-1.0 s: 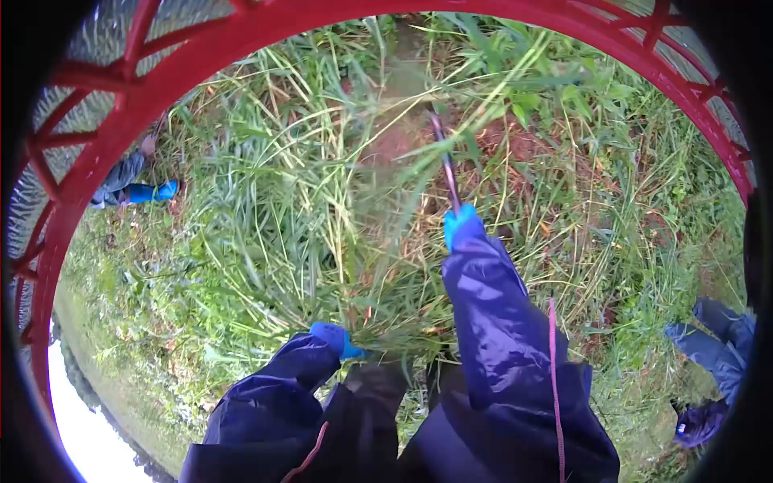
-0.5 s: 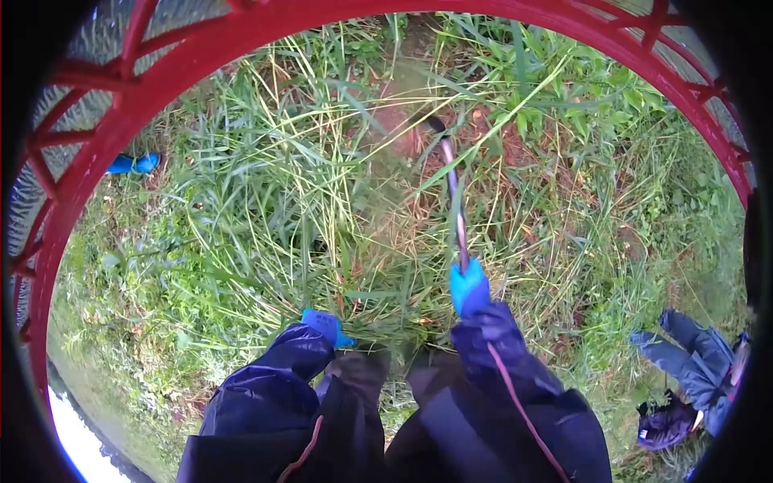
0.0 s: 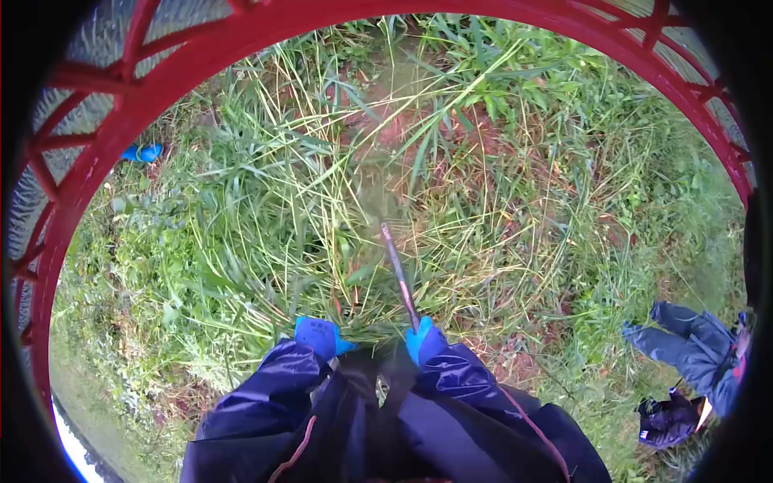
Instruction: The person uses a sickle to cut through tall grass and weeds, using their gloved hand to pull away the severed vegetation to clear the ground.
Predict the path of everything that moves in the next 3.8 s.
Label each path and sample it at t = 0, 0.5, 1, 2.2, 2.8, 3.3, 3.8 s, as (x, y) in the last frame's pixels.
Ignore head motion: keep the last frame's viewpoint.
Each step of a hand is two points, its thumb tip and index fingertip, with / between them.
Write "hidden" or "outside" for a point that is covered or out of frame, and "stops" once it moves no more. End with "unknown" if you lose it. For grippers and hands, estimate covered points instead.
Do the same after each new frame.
long-handled sickle: (395, 260) (365, 377) (407, 250) (349, 331) (434, 300) (534, 237) (453, 285)
bundle of cut grass: (324, 275) (315, 333) (311, 324) (300, 320) (319, 315) (339, 298) (351, 314)
left hand: (356, 346)/(328, 341) (338, 408)/(314, 401) (314, 373)/(310, 360) (312, 392)/(310, 389) (323, 386)/(323, 381) (337, 372)/(336, 366) (309, 389)/(309, 383)
right hand: (409, 330)/(420, 328) (391, 436)/(399, 431) (407, 316)/(420, 316) (371, 360)/(371, 361) (461, 357)/(465, 356) (497, 249)/(492, 252) (433, 340)/(435, 342)

